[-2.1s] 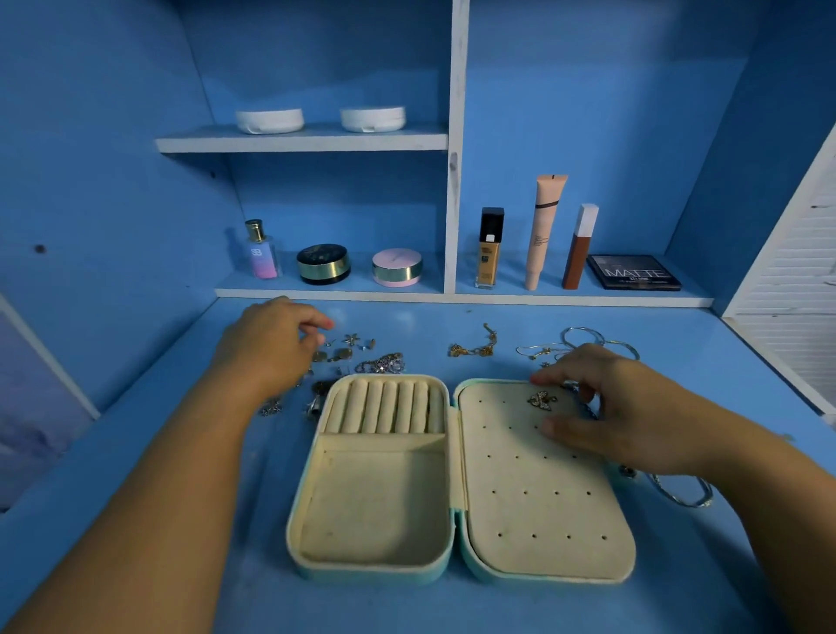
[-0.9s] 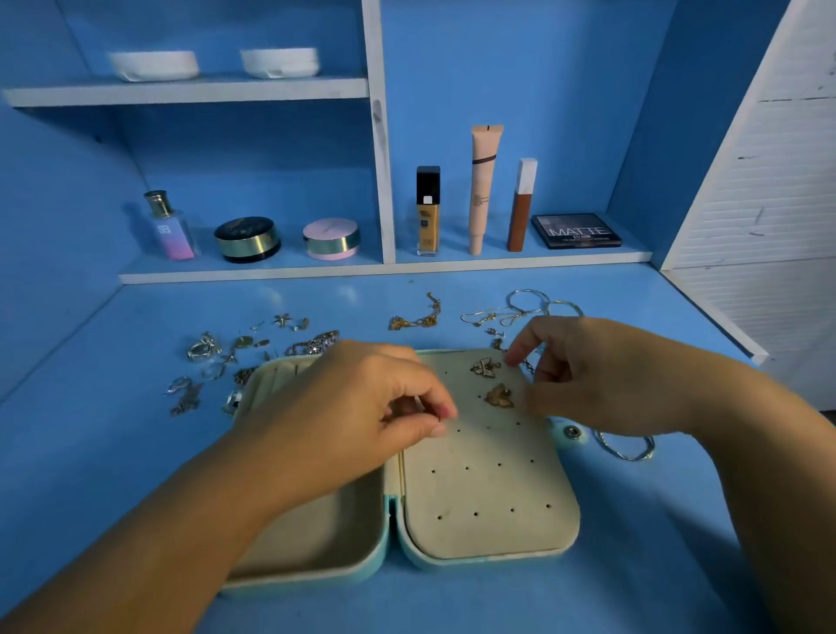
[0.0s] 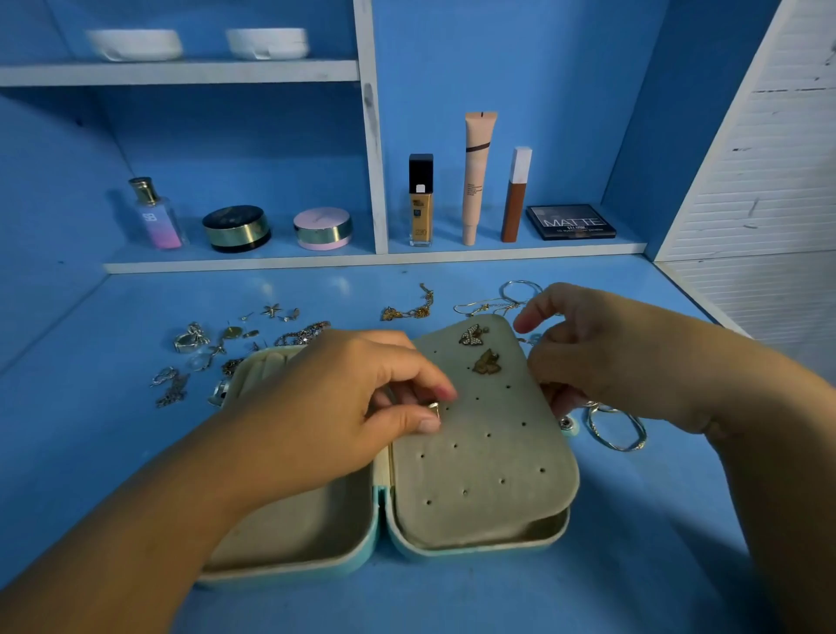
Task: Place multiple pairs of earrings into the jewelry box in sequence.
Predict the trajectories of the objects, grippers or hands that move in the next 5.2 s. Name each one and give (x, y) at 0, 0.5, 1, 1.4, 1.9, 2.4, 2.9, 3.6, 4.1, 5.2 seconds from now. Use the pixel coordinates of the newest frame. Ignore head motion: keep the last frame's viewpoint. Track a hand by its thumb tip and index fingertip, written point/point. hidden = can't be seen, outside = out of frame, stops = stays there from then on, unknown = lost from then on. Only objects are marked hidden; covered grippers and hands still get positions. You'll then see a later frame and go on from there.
jewelry box's cream perforated earring panel: (481, 434) (481, 430) (477, 422) (473, 430) (424, 394) (368, 401) (371, 397) (363, 398) (361, 399) (357, 395)
green stone stud earring: (432, 408) (436, 409) (470, 367) (505, 376) (414, 337) hidden hidden hidden hidden hidden
left hand: (441, 423)/(461, 401) (455, 445)/(451, 411) (495, 393)/(491, 356) (508, 391)/(513, 365) (428, 349)/(418, 220) (354, 361)/(373, 274) (359, 349)/(371, 273) (346, 353)/(363, 265) (352, 356)/(362, 267) (352, 361)/(361, 266)
right hand: (523, 360)/(507, 336) (511, 343)/(497, 346) (496, 325)/(488, 347) (499, 332)/(488, 347) (444, 372)/(404, 295) (376, 456)/(377, 351) (530, 299)/(515, 297) (456, 300)/(472, 301) (453, 307)/(461, 308) (488, 299)/(487, 302)

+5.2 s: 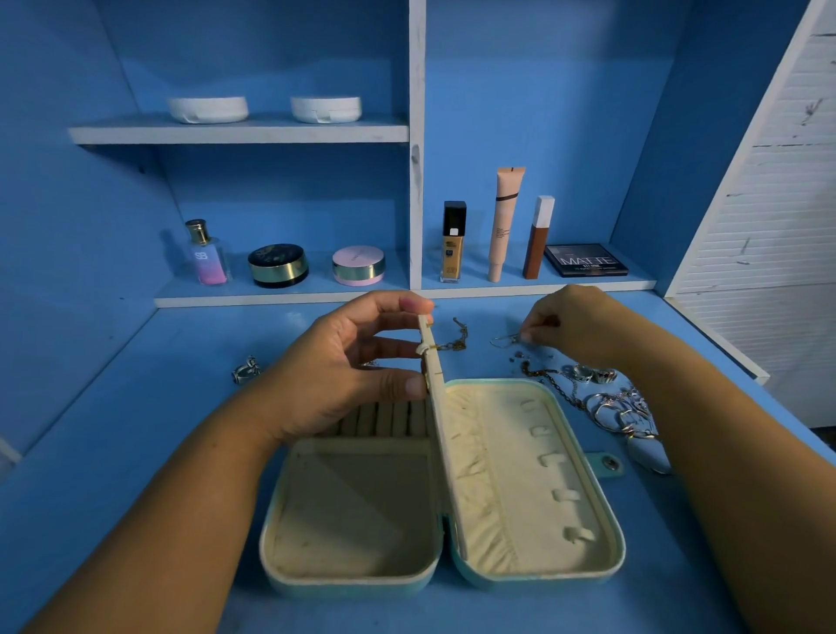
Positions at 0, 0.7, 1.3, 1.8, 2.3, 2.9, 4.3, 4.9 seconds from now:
right hand: (522, 334)/(520, 336) (515, 352)/(510, 351) (498, 350)/(493, 349) (511, 327)/(500, 331) (485, 338)/(485, 337) (489, 332)/(495, 329) (463, 383)/(446, 379) (457, 383)/(437, 378)

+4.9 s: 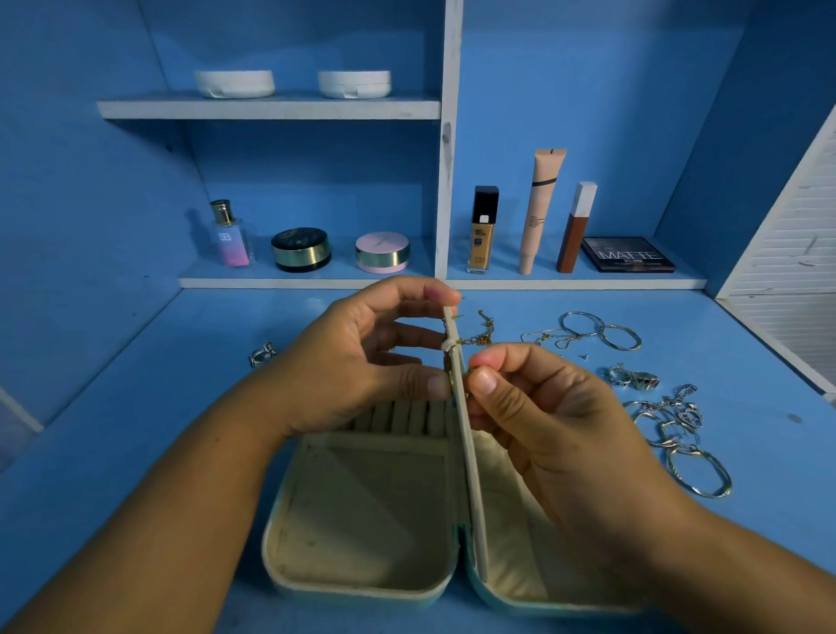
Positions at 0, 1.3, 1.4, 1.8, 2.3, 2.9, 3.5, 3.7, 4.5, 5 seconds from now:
jewelry box's cream perforated earring panel: (466, 434) (486, 443) (490, 444) (491, 445) (475, 436) (468, 434) (478, 436) (475, 437) (469, 438) (465, 435)
left hand: (457, 393)/(466, 303) (476, 399)/(486, 304) (480, 398)/(486, 303) (482, 406)/(486, 302) (472, 404)/(477, 306) (465, 385)/(467, 301) (473, 387)/(477, 298) (467, 390)/(474, 303) (470, 394)/(471, 309) (465, 383)/(467, 302)
right hand: (481, 382)/(459, 375) (497, 387)/(482, 360) (506, 401)/(485, 362) (513, 407)/(490, 364) (484, 374)/(475, 380) (475, 377)/(463, 360) (482, 371)/(474, 377) (481, 367)/(469, 370) (476, 370)/(469, 369) (478, 386)/(472, 377)

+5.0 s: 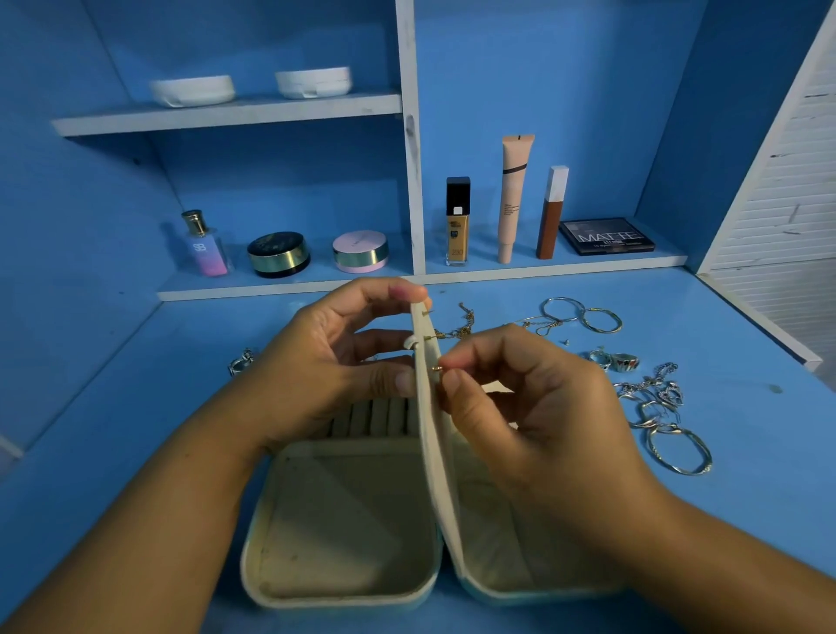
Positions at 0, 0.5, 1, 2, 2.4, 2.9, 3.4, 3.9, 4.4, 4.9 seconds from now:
jewelry box's cream perforated earring panel: (432, 431) (450, 432) (471, 437) (529, 468) stops
green stone stud earring: hidden hidden (447, 374) (557, 436) stops
green stone stud earring: hidden hidden hidden (281, 357) (281, 357) (281, 357) (281, 357) (300, 326) (322, 290) (490, 413)
left hand: (426, 380)/(429, 297) (441, 384)/(441, 294) (457, 376)/(454, 282) (464, 420)/(456, 353) (495, 492)/(461, 354) (510, 477)/(469, 354) (247, 415)/(256, 379) (281, 329)/(283, 333) (311, 279)/(313, 292) (502, 406)/(512, 401)
right hand: (440, 382)/(434, 373) (445, 367)/(433, 361) (502, 326)/(476, 320) (574, 380)/(558, 370) (620, 326)/(601, 317) (601, 319)/(593, 319) (411, 483)/(401, 364) (401, 478)/(395, 361) (501, 361)/(469, 336) (531, 350)/(535, 364)

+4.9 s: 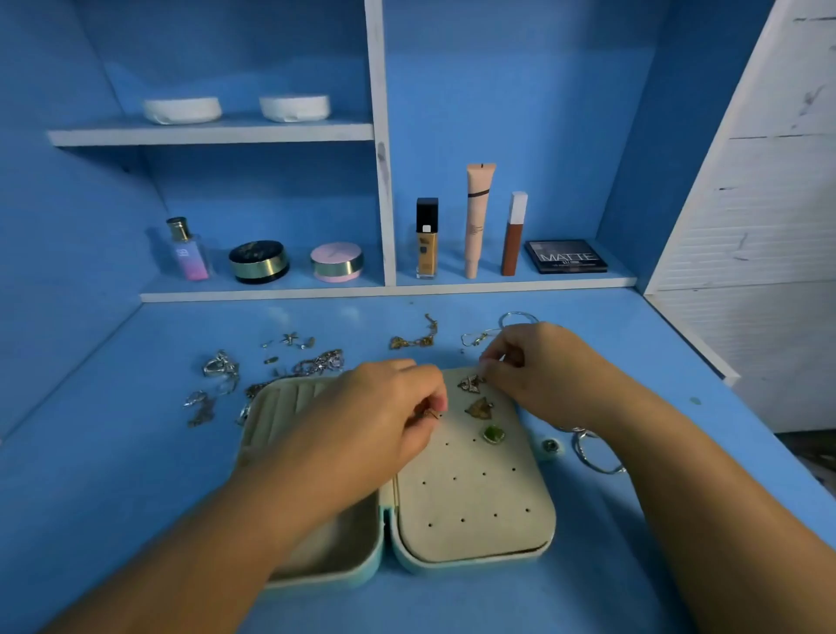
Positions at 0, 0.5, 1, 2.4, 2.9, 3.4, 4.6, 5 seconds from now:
jewelry box's cream perforated earring panel: (470, 464) (436, 433) (439, 443) (404, 438) (394, 442) stops
green stone stud earring: (434, 414) (410, 387) (433, 403) (398, 413) (387, 415) (388, 414) (385, 415) (381, 412)
left hand: (443, 408)/(452, 404) (420, 405)/(410, 378) (429, 412)/(432, 395) (402, 432)/(412, 331) (390, 432)/(396, 325) stops
right hand: (478, 359)/(482, 372) (468, 356)/(428, 323) (452, 382)/(420, 332) (483, 325)/(493, 313) (511, 331)/(504, 329) (519, 338)/(521, 339) (512, 342)/(517, 347) (414, 356)/(424, 369)

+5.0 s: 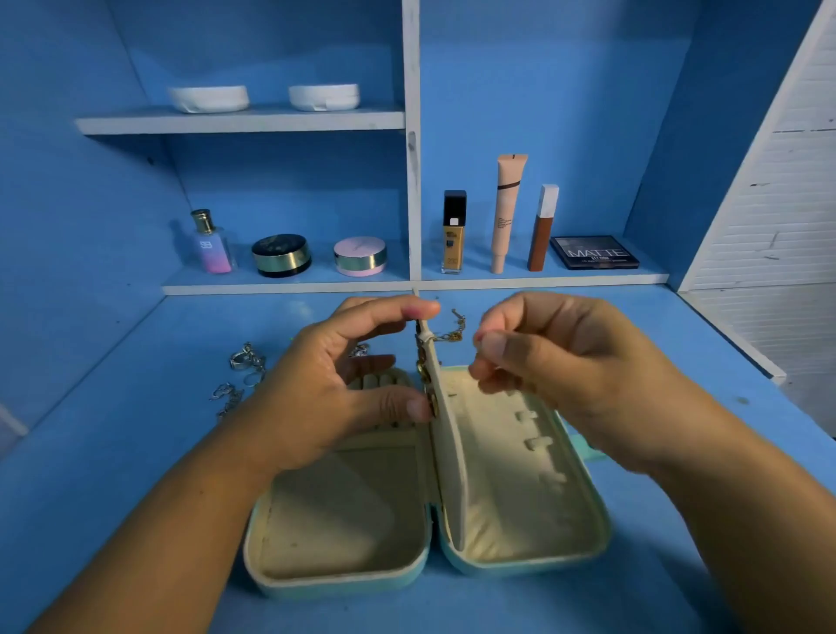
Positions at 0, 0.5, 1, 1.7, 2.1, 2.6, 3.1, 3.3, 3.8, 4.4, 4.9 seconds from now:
jewelry box's cream perforated earring panel: (445, 431) (444, 433) (444, 435) (440, 431) (470, 431) (501, 458) stops
green stone stud earring: (431, 403) (429, 405) (428, 404) (427, 407) (468, 401) stops
tiny earring back: (478, 340) (448, 386) (442, 391) (441, 390) hidden hidden hidden hidden hidden hidden hidden
small stud earring: hidden hidden hidden hidden hidden hidden hidden hidden (285, 342) (302, 318) (478, 423)
left hand: (442, 420)/(442, 311) (431, 417)/(437, 312) (433, 412)/(438, 311) (440, 412)/(437, 310) (452, 418)/(437, 283) (438, 428)/(418, 334) (361, 343)/(368, 322) (284, 334)/(292, 318) (268, 338)/(287, 326) (302, 310)/(298, 318) (479, 407)/(499, 401)
right hand: (468, 343)/(479, 357) (457, 395)/(441, 410) (447, 406)/(433, 419) (437, 397)/(434, 408) (463, 332)/(465, 296) (526, 435)/(526, 379) (457, 453)/(445, 381) (455, 460)/(443, 412) (466, 469)/(441, 429) (539, 399)/(536, 382) (586, 398)/(553, 386)

